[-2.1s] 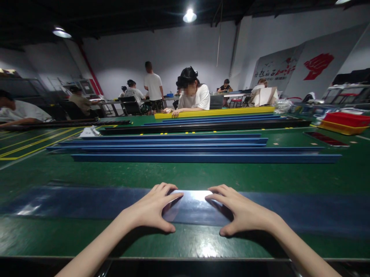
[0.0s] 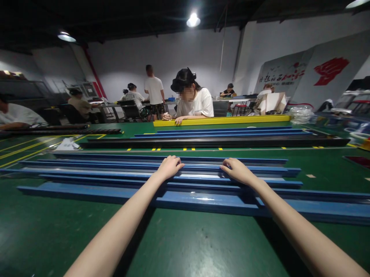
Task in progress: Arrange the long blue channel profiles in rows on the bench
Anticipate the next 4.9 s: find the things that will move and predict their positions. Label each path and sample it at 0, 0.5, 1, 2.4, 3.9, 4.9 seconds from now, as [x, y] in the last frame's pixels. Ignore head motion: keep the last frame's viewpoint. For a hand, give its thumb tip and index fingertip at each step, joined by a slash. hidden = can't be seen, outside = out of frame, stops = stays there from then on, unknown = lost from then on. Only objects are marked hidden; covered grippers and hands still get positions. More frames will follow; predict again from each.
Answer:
long blue channel profile: [159, 168] [168, 164] [179, 154] [150, 230] [114, 268] [106, 261]
left hand: [184, 164]/[180, 166] [186, 163]/[178, 164] [183, 155]/[174, 157] [136, 245]/[121, 249] outside/[214, 267] [214, 271]/[204, 266]
right hand: [221, 166]/[224, 169] [214, 162]/[222, 166] [218, 151]/[227, 154] [213, 253]/[228, 256] outside [276, 276]/[277, 271]

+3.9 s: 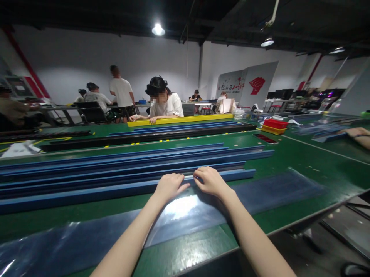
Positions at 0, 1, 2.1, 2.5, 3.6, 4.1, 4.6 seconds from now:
long blue channel profile: [127, 189] [121, 188] [98, 191] [88, 193] stops
left hand: [189, 184]/[182, 183] [181, 180]/[177, 183] [172, 180]/[171, 179] [174, 180]/[172, 181] [175, 180]/[175, 179] [194, 194]/[187, 197] [195, 192]/[188, 195]
right hand: [196, 178]/[196, 180] [206, 174]/[209, 175] [193, 176]/[197, 178] [199, 174]/[202, 177] [204, 174]/[207, 177] stops

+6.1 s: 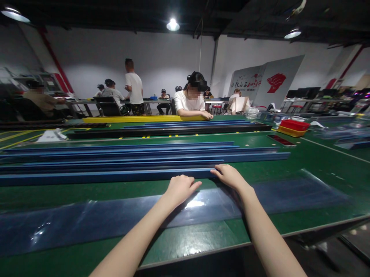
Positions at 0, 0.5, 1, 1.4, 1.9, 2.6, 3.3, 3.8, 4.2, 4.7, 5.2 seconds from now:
single clear plastic sleeve: hidden [171, 207] [172, 190] [173, 187] [169, 182] [163, 173] [154, 172] [153, 172] [153, 170] stops
left hand: [200, 182]/[191, 188] [188, 197]/[186, 194] [185, 179]/[185, 179] [186, 174]/[186, 175] [194, 181]/[192, 172] [186, 179]/[192, 167] [189, 176]/[193, 169] [191, 178]/[190, 166] unknown
right hand: [212, 170]/[215, 175] [212, 170]/[215, 175] [203, 169]/[205, 173] [200, 172]/[203, 176] [215, 162]/[216, 167] [233, 157]/[231, 156] [200, 170]/[198, 163] [200, 169]/[198, 162] [207, 166]/[206, 162] [214, 161]/[215, 163] [209, 164]/[210, 165]

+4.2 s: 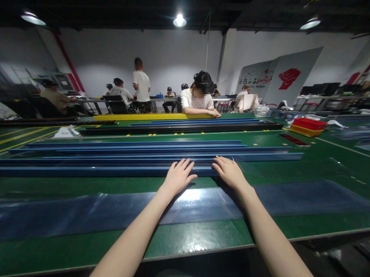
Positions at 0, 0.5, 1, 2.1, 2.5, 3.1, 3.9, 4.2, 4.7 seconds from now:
single clear plastic sleeve: [159, 167] [161, 165] [161, 166] [155, 166] [153, 166] [148, 166] [143, 165] [140, 166] [137, 165]
right hand: [214, 164]/[212, 160] [221, 160]/[222, 162] [215, 162]/[216, 164] [225, 162]/[222, 160] [211, 166]/[208, 159] [223, 162]/[221, 161] [218, 162]/[217, 160] [221, 161]/[222, 159] [209, 167]/[208, 164]

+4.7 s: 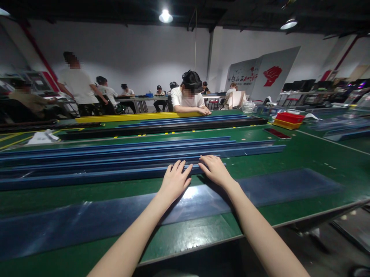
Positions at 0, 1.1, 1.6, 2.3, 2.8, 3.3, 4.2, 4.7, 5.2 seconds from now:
long blue channel profile: [103, 175] [104, 175] [104, 175] [105, 174] [108, 177] [112, 176] [119, 174] [118, 175] [114, 176]
single clear plastic sleeve: [124, 168] [117, 170] [111, 170] [110, 170] [111, 172] [116, 172] [123, 171] [122, 171] [118, 171]
left hand: [190, 178]/[192, 166] [190, 177]/[191, 166] [189, 177]/[189, 167] [188, 177]/[189, 167] [190, 177]/[192, 170] [193, 177]/[196, 168] [205, 173]/[207, 166] [204, 176]/[208, 165] [203, 176]/[206, 165]
right hand: [199, 164]/[198, 161] [202, 163]/[202, 161] [200, 165]/[199, 162] [223, 154]/[223, 162] [223, 156]/[224, 163] [222, 156]/[223, 166] [229, 164]/[234, 174] [220, 154]/[222, 164] [224, 154]/[223, 165]

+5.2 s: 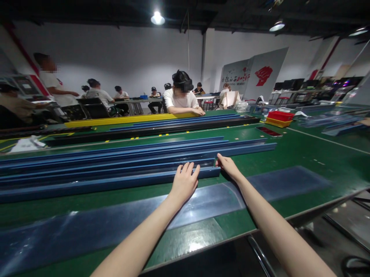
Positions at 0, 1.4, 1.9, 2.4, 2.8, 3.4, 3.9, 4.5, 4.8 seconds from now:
right hand: [217, 154]/[216, 165] [213, 161]/[216, 166] [213, 163]/[215, 166] [214, 161]/[215, 166] [214, 162]/[216, 166] stops

